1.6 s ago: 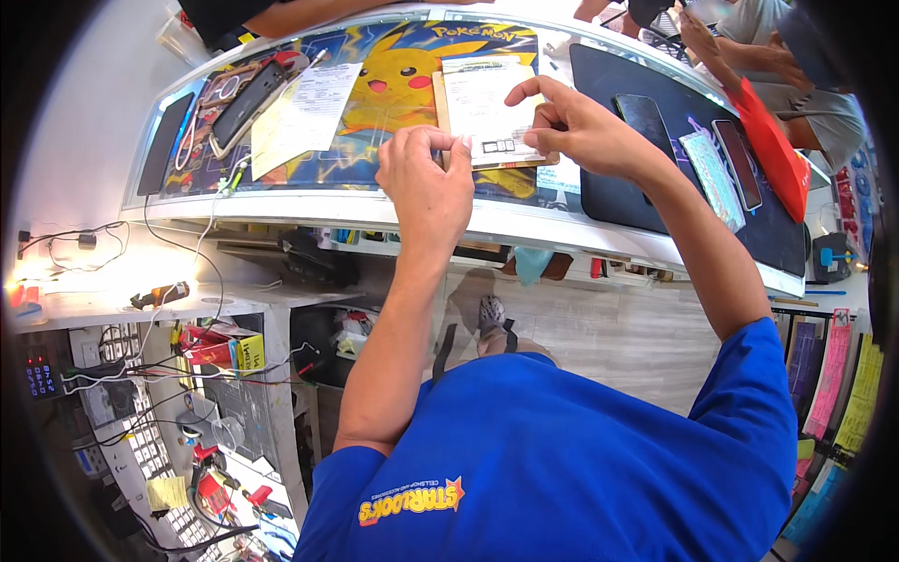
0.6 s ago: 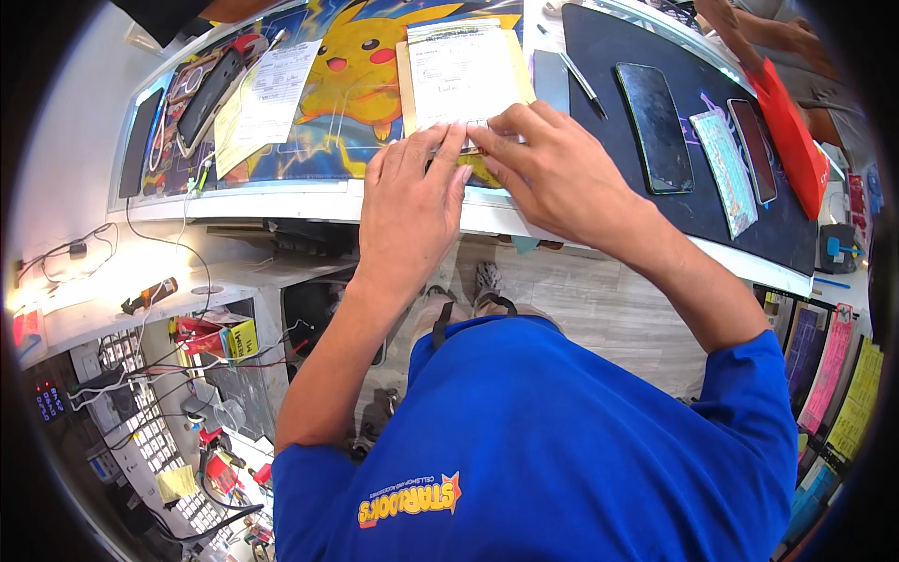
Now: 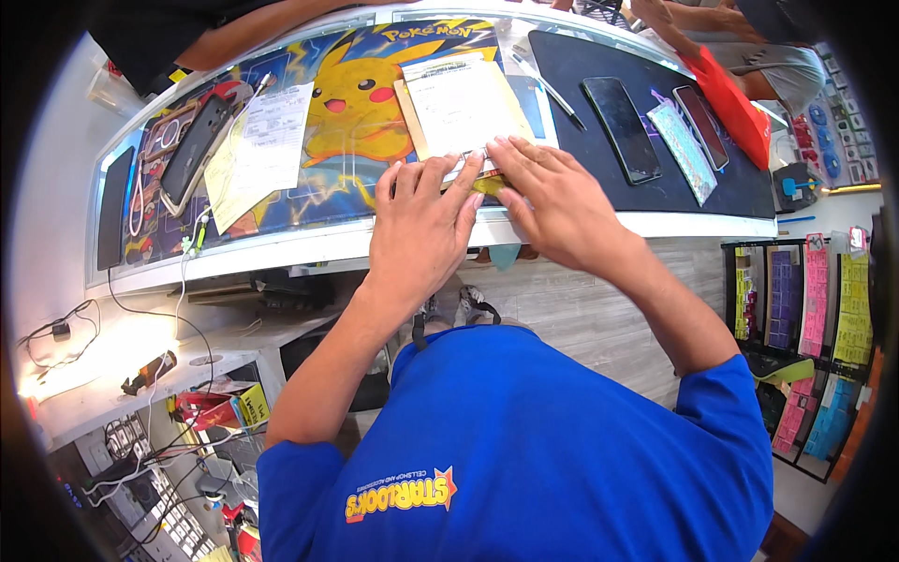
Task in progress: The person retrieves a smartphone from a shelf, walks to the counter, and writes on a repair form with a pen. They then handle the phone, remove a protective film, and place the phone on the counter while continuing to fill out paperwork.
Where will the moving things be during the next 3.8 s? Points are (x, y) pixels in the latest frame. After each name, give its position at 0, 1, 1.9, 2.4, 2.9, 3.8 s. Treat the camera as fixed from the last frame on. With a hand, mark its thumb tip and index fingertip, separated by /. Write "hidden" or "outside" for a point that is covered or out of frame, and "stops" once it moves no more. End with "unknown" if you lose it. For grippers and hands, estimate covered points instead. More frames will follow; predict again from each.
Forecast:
white repair form: (461, 112) (458, 106) (476, 140) (477, 139) (487, 148) (425, 89)
form pad with brown cardboard insert: (461, 110) (465, 130) (469, 158) (468, 154) (471, 154) (505, 177)
left hand: (472, 203)/(475, 154) (431, 49)/(438, 55) (456, 78)/(449, 76) (457, 80)/(454, 75) (458, 85)/(455, 74) (427, 109)/(437, 93)
right hand: (510, 185)/(501, 144) (526, 110)/(493, 158) (531, 159)/(513, 186) (519, 166)/(498, 199) (505, 181)/(490, 202) (495, 142)/(497, 138)

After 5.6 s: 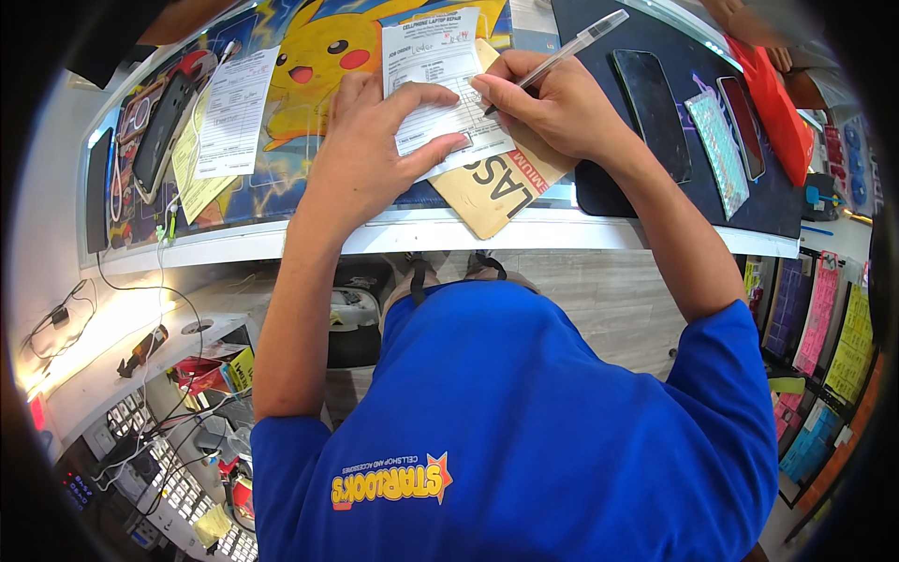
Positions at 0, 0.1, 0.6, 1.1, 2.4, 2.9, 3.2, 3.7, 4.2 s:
white repair form: (441, 87) (440, 88) (428, 75) (420, 63) (400, 77) (425, 69) (450, 110) (361, 18) outside
yellow carbon copy form: hidden hidden hidden hidden hidden (447, 74) (356, 90) (221, 254) (294, 157)
clear ballpoint pen: (558, 60) (555, 60) (624, 62) (522, 180) (461, 194) (465, 205) (508, 108) outside (474, 83)
left hand: (459, 146)/(447, 101) (459, 146)/(447, 102) (431, 112)/(411, 42) (360, 79)/(428, 40) (314, 97)/(402, 44) (383, 115)/(408, 90) (310, 85)/(294, 43) (177, 266)/(154, 243) (239, 139)/(219, 98)
right hand: (479, 86)/(488, 100) (477, 88)/(490, 102) (541, 20)/(508, 14) (440, 143)/(485, 101) (381, 136)/(409, 108) (393, 128)/(413, 119) (461, 20)/(457, 47) outside (400, 75)/(403, 46)

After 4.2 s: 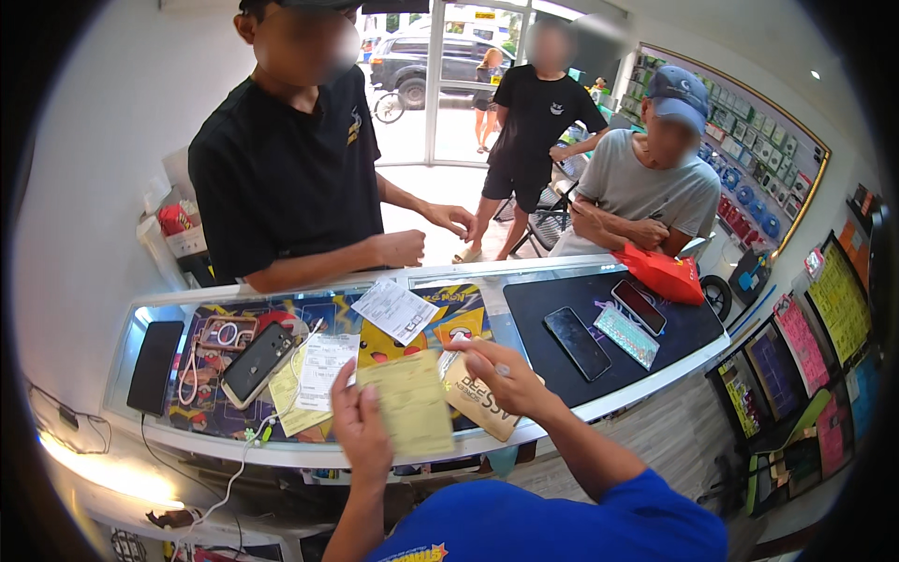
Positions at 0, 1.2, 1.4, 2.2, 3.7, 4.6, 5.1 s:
yellow carbon copy form: (405, 405) (416, 401) (382, 393) (401, 400) (487, 369) (504, 387) (436, 454)
clear ballpoint pen: (494, 365) (489, 353) (525, 329) hidden hidden hidden hidden
black smartphone: (577, 343) (577, 343) (577, 343) (572, 340) (470, 344) (513, 393) (409, 434)
left hand: (373, 389)/(353, 361) (398, 400)/(399, 395) (365, 396)/(365, 387) (382, 402)/(383, 394) (477, 365)/(469, 344) (484, 388)/(485, 375) (414, 457)/(406, 435)
right hand: (464, 365)/(456, 350) (494, 375)/(497, 360) (541, 353)/(536, 330) (567, 367)/(596, 335) (542, 372)/(522, 359) (608, 352)/(597, 359) (510, 480)/(504, 490)

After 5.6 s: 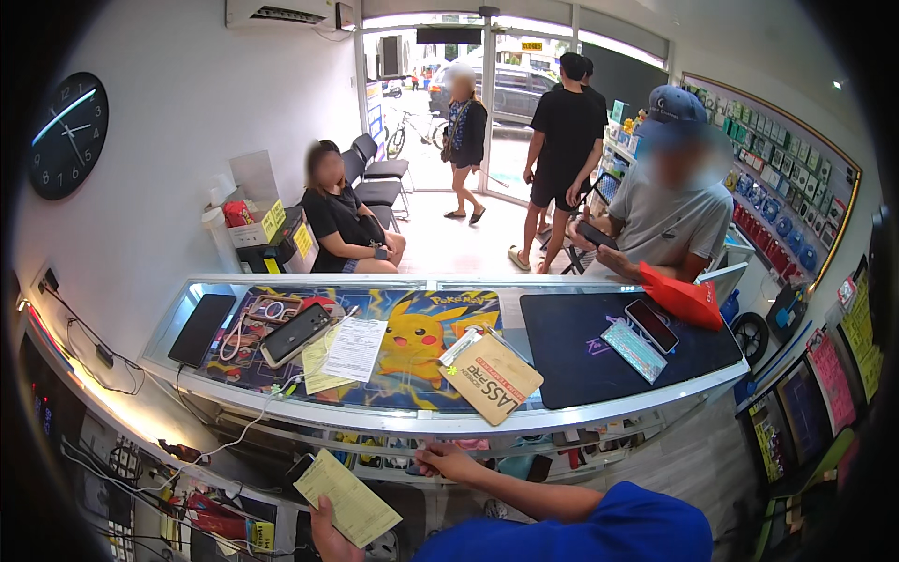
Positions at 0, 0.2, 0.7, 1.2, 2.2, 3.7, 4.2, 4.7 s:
yellow carbon copy form: (347, 497) (343, 507) (382, 493) (378, 481) (415, 516) outside outside outside
black smartphone: (309, 476) (323, 474) (364, 464) (354, 454) (370, 497) hidden hidden outside
teal bubble wrap pouch: (634, 350) (634, 350) (634, 350) (628, 345) (597, 354) stops
left hand: (332, 492)/(337, 478) (329, 500)/(335, 488) (354, 487)/(364, 474) (354, 476)/(365, 458) (386, 532)/(388, 513) unknown
right hand: (418, 452)/(416, 460) (400, 467)/(396, 469) (372, 466)/(375, 465) (622, 367)/(644, 350) (466, 451)/(464, 454) outside outside (323, 558)/(307, 517)

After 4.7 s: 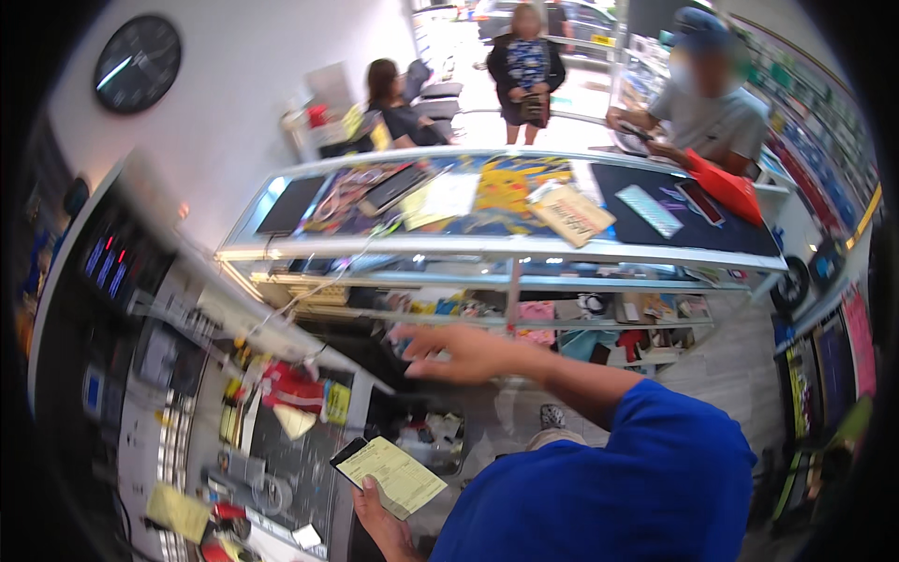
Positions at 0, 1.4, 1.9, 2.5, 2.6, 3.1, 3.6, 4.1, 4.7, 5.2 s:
yellow carbon copy form: (392, 476) (601, 230) (615, 211) (618, 202) (618, 198) (607, 194) (610, 193) (625, 180) (576, 176) (616, 189)
black smartphone: (360, 459) (595, 211) (608, 194) (608, 200) (607, 197) (595, 204) (594, 204) (608, 190) (577, 198) (610, 213)
left hand: (367, 478)/(365, 464) (584, 215)/(589, 221) (598, 198)/(602, 204) (600, 189)/(605, 200) (598, 188)/(603, 198) (589, 177)/(593, 190) (594, 174)/(600, 189) (605, 172)/(610, 186) (554, 164)/(562, 168) (599, 181)/(606, 184)
right hand: (421, 372)/(408, 334) (601, 199)/(590, 168) (613, 180)/(600, 155) (617, 169)/(603, 148) (616, 163)/(602, 145) (624, 140)/(600, 112) (607, 148)/(569, 125) (624, 145)/(576, 141) (626, 185)/(624, 167) (652, 199)/(650, 199)

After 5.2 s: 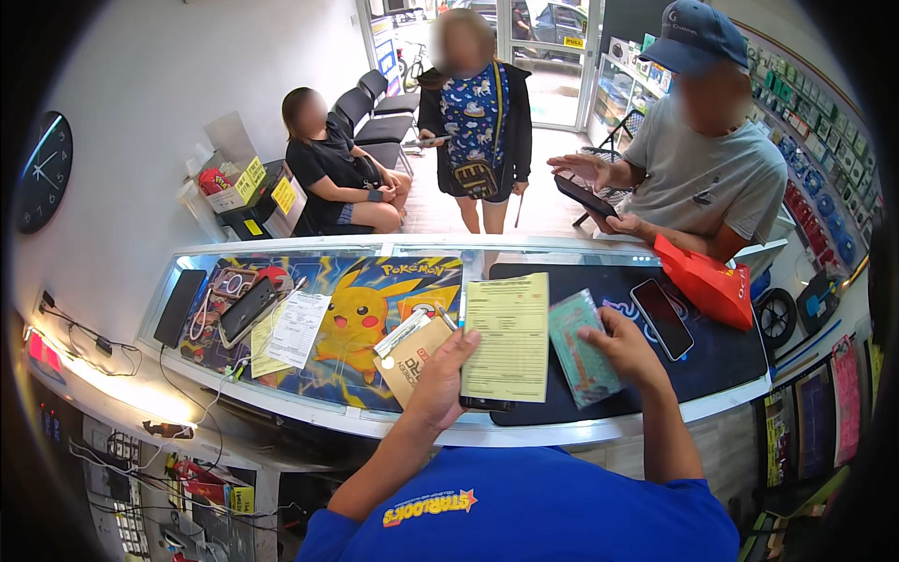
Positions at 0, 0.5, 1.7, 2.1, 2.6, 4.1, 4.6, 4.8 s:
yellow carbon copy form: (506, 339) (526, 343) outside outside outside outside outside outside
black smartphone: (486, 382) (520, 391) outside outside outside hidden hidden hidden
teal bubble wrap pouch: (584, 348) (548, 363) hidden hidden hidden outside stops
left hand: (473, 333)/(494, 325) (499, 342)/(508, 325) outside outside outside outside outside outside
right hand: (575, 334)/(578, 323) (564, 326)/(537, 319) (274, 484)/(275, 476) (240, 529)/(242, 524) (244, 507)/(246, 499) outside (228, 497)/(231, 489) (313, 318)/(316, 305)

